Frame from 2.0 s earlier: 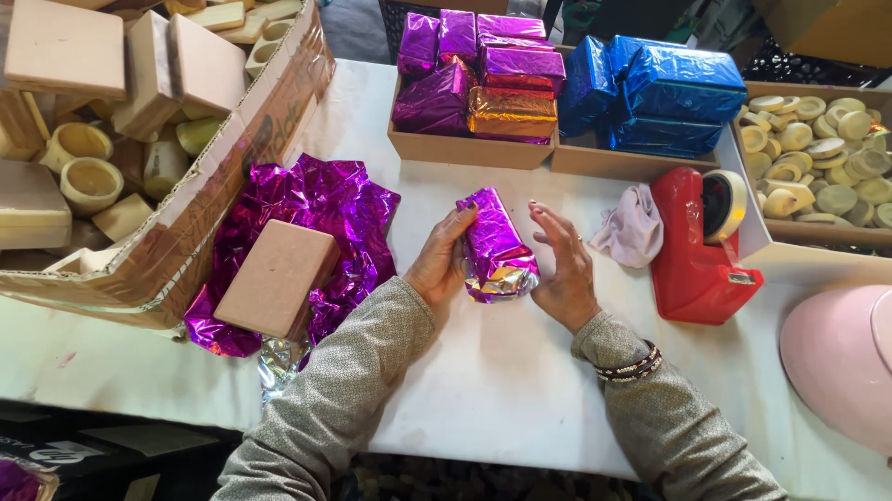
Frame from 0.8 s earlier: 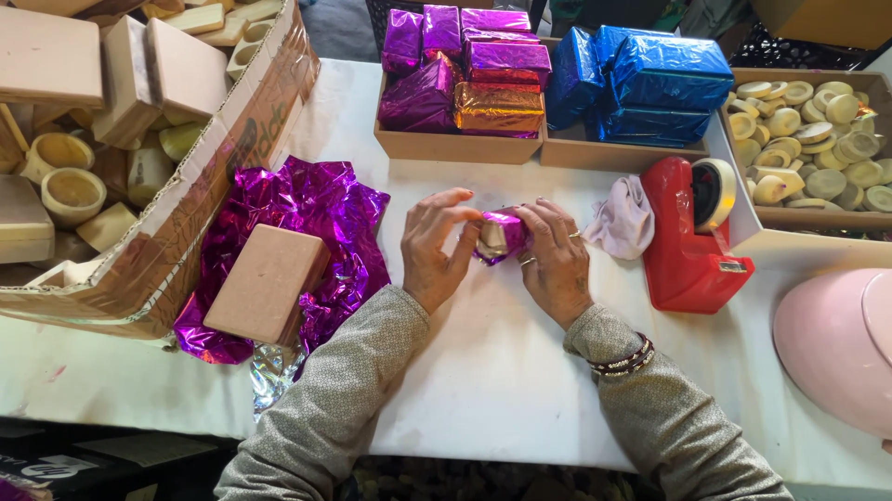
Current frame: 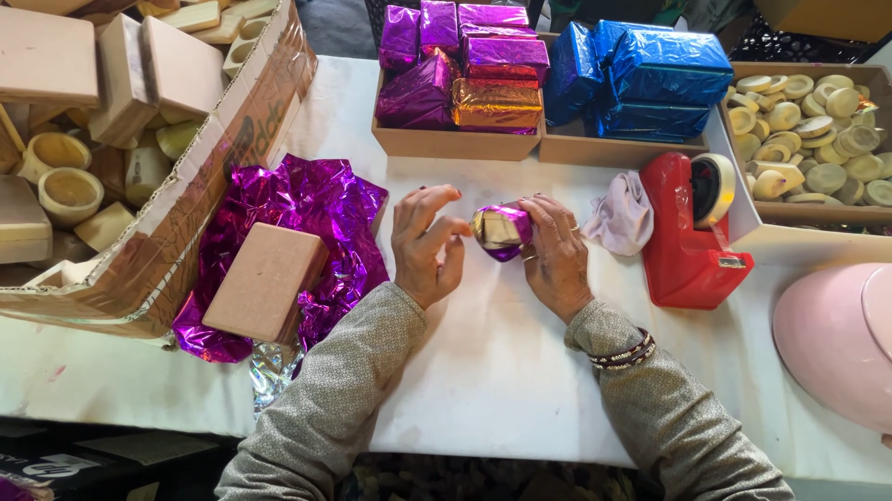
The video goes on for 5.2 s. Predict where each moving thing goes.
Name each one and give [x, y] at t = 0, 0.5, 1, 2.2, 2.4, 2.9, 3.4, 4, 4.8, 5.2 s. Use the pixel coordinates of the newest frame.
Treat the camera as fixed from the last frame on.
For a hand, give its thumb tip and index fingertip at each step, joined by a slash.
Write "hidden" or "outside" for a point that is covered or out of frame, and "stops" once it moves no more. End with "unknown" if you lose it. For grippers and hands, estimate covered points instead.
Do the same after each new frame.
left hand: [450, 237]/[461, 231] [464, 236]/[472, 235] [491, 249]/[470, 197] [470, 224]/[469, 217] [462, 220]/[459, 203] [518, 266]/[496, 226] [516, 265]/[491, 237] [475, 231]/[457, 203] [501, 243]/[491, 216] [502, 246]/[495, 222]
right hand: [533, 245]/[525, 200] [532, 246]/[519, 204] [518, 248]/[531, 205] [520, 248]/[514, 210] [526, 249]/[521, 209] [516, 254]/[521, 210] [527, 250]/[521, 210] [517, 241]/[538, 205] [509, 247]/[536, 215] [509, 248]/[525, 217]

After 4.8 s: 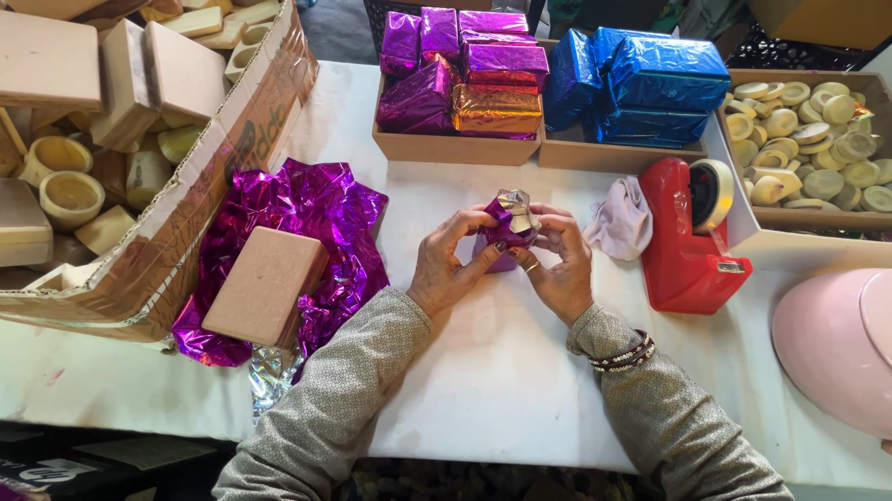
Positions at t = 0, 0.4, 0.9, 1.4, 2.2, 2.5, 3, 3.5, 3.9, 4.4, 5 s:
left hand: [502, 246]/[492, 220] [503, 249]/[496, 225] [502, 252]/[496, 233] [501, 251]/[488, 230] [498, 246]/[500, 237] [502, 245]/[501, 229] [498, 252]/[496, 209] [497, 248]/[508, 229] stops
right hand: [510, 250]/[536, 219] [509, 251]/[526, 220] [517, 253]/[522, 230] [522, 242]/[527, 237] [522, 243]/[519, 231] [522, 246]/[519, 228] [527, 242]/[521, 231] [545, 235]/[553, 214] [537, 240]/[549, 211] [527, 242]/[529, 227] [705, 241]/[706, 229]

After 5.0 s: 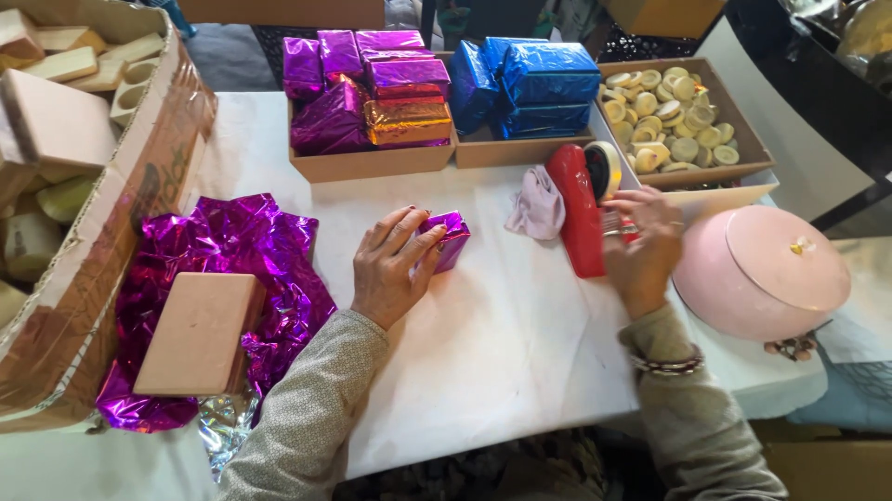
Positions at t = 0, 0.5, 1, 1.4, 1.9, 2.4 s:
strip of clear tape: hidden [620, 210] [618, 205] [628, 189] [625, 210] [629, 221]
right hand: [609, 215]/[608, 204] [629, 212]/[626, 219] [628, 210]/[621, 215] [636, 199]/[633, 198] [637, 213]/[636, 208] [638, 223]/[641, 221]

